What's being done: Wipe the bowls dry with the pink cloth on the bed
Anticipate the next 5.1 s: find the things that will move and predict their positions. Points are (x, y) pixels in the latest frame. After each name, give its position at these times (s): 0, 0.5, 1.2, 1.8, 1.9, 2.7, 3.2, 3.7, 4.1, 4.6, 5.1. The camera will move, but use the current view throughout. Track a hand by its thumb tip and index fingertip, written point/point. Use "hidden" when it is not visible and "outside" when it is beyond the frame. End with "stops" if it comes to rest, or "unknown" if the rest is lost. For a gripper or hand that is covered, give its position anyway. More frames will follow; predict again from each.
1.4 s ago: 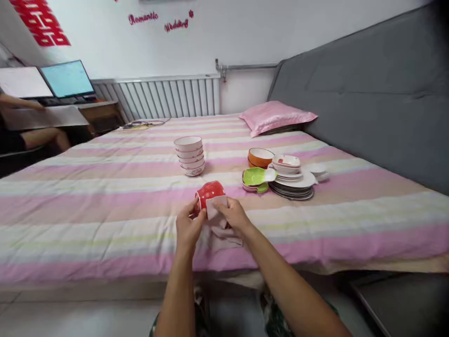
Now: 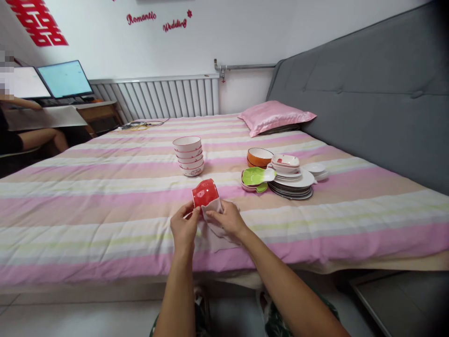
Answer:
right hand: (207, 211)/(210, 211) (211, 204)/(212, 203) (207, 220)/(208, 217) (209, 212)/(211, 209) (212, 206)/(212, 203) (209, 220)/(212, 215) (210, 222)/(212, 216) (209, 212)/(212, 206) (218, 198)/(215, 202) (214, 201)/(214, 206) unknown

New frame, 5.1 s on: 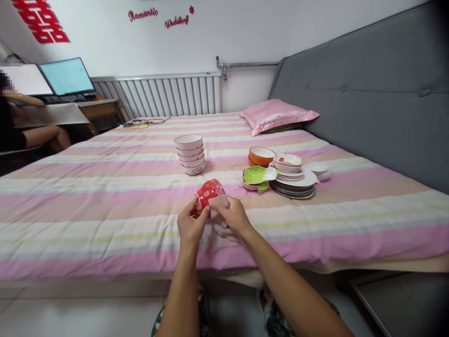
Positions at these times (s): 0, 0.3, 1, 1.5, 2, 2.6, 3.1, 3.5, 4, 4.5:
left hand: (210, 205)/(198, 195) (207, 204)/(197, 196) (204, 203)/(197, 196) (202, 202)/(196, 197) (201, 204)/(196, 199) (208, 207)/(201, 203) (206, 207)/(200, 203) (204, 204)/(198, 203) (202, 203)/(197, 202) (206, 205)/(199, 200)

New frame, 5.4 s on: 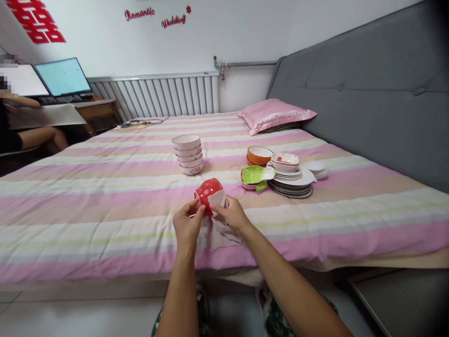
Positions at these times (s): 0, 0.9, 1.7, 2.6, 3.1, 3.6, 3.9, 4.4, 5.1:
right hand: (210, 204)/(213, 202) (208, 207)/(210, 207) (214, 197)/(216, 211) (211, 200)/(216, 212) (207, 207)/(213, 209) (215, 196)/(220, 213) (214, 196)/(220, 214) (211, 199)/(218, 213) (206, 208)/(214, 211)

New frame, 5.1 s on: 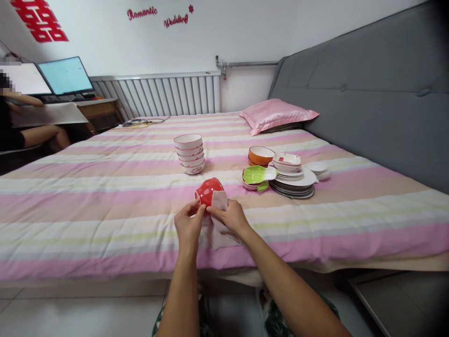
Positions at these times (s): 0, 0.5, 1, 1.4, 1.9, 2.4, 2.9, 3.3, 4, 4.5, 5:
left hand: (205, 205)/(200, 199) (205, 204)/(200, 199) (203, 204)/(198, 199) (203, 204)/(198, 199) (199, 203)/(195, 201) (197, 205)/(196, 208) (205, 204)/(202, 202) (203, 204)/(200, 202) (201, 203)/(197, 201) (205, 208)/(201, 202) (204, 209)/(204, 209)
right hand: (207, 207)/(215, 210) (210, 215)/(215, 209) (222, 193)/(220, 205) (218, 197)/(223, 207) (213, 204)/(219, 210) (212, 205)/(217, 211) (219, 196)/(217, 197) (216, 199)/(215, 202) (213, 208)/(215, 210) (217, 199)/(218, 203) (218, 198)/(219, 201)

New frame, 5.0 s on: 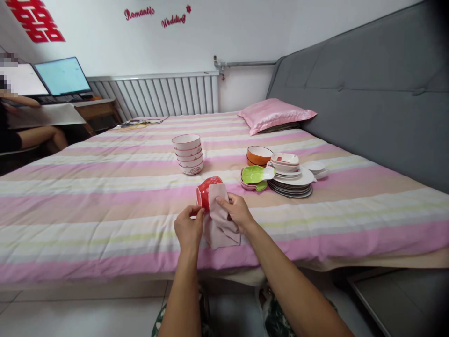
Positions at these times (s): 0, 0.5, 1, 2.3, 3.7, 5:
red bowl with white inside: (208, 193) (207, 192) (205, 191) (206, 192) (206, 193) (191, 205)
left hand: (202, 209)/(202, 209) (200, 209)/(200, 210) (198, 209)/(199, 210) (200, 206)/(198, 202) (201, 206)/(199, 203) (184, 207)/(183, 209)
right hand: (216, 198)/(217, 201) (213, 204)/(215, 206) (211, 208)/(216, 212) (211, 208)/(214, 208) (209, 210)/(213, 207) (220, 213)/(206, 210)

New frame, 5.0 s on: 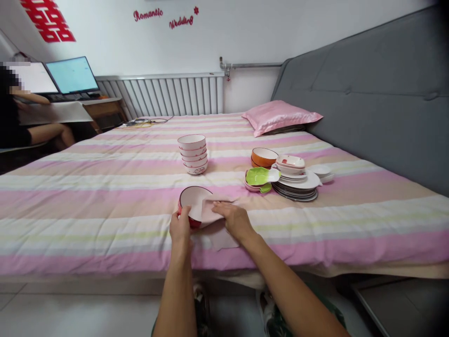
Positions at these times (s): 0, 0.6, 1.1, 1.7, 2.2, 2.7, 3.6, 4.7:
red bowl with white inside: (196, 205) (183, 201) (176, 178) (182, 118) (185, 130) (186, 131) (189, 133) (189, 133)
pink cloth: (220, 221) (219, 224) (217, 222) (217, 221) (214, 215) (214, 213) (215, 211) (221, 200)
left hand: (189, 206)/(188, 209) (176, 211)/(179, 203) (172, 191)/(176, 184) (169, 122)/(175, 130) (178, 133)/(174, 134) unknown
right hand: (225, 214)/(210, 210) (235, 213)/(224, 202) (234, 214)/(224, 202) (236, 216)/(223, 200) (235, 215)/(222, 200) (235, 214)/(222, 200) (234, 214)/(223, 199) (227, 186)/(220, 184)

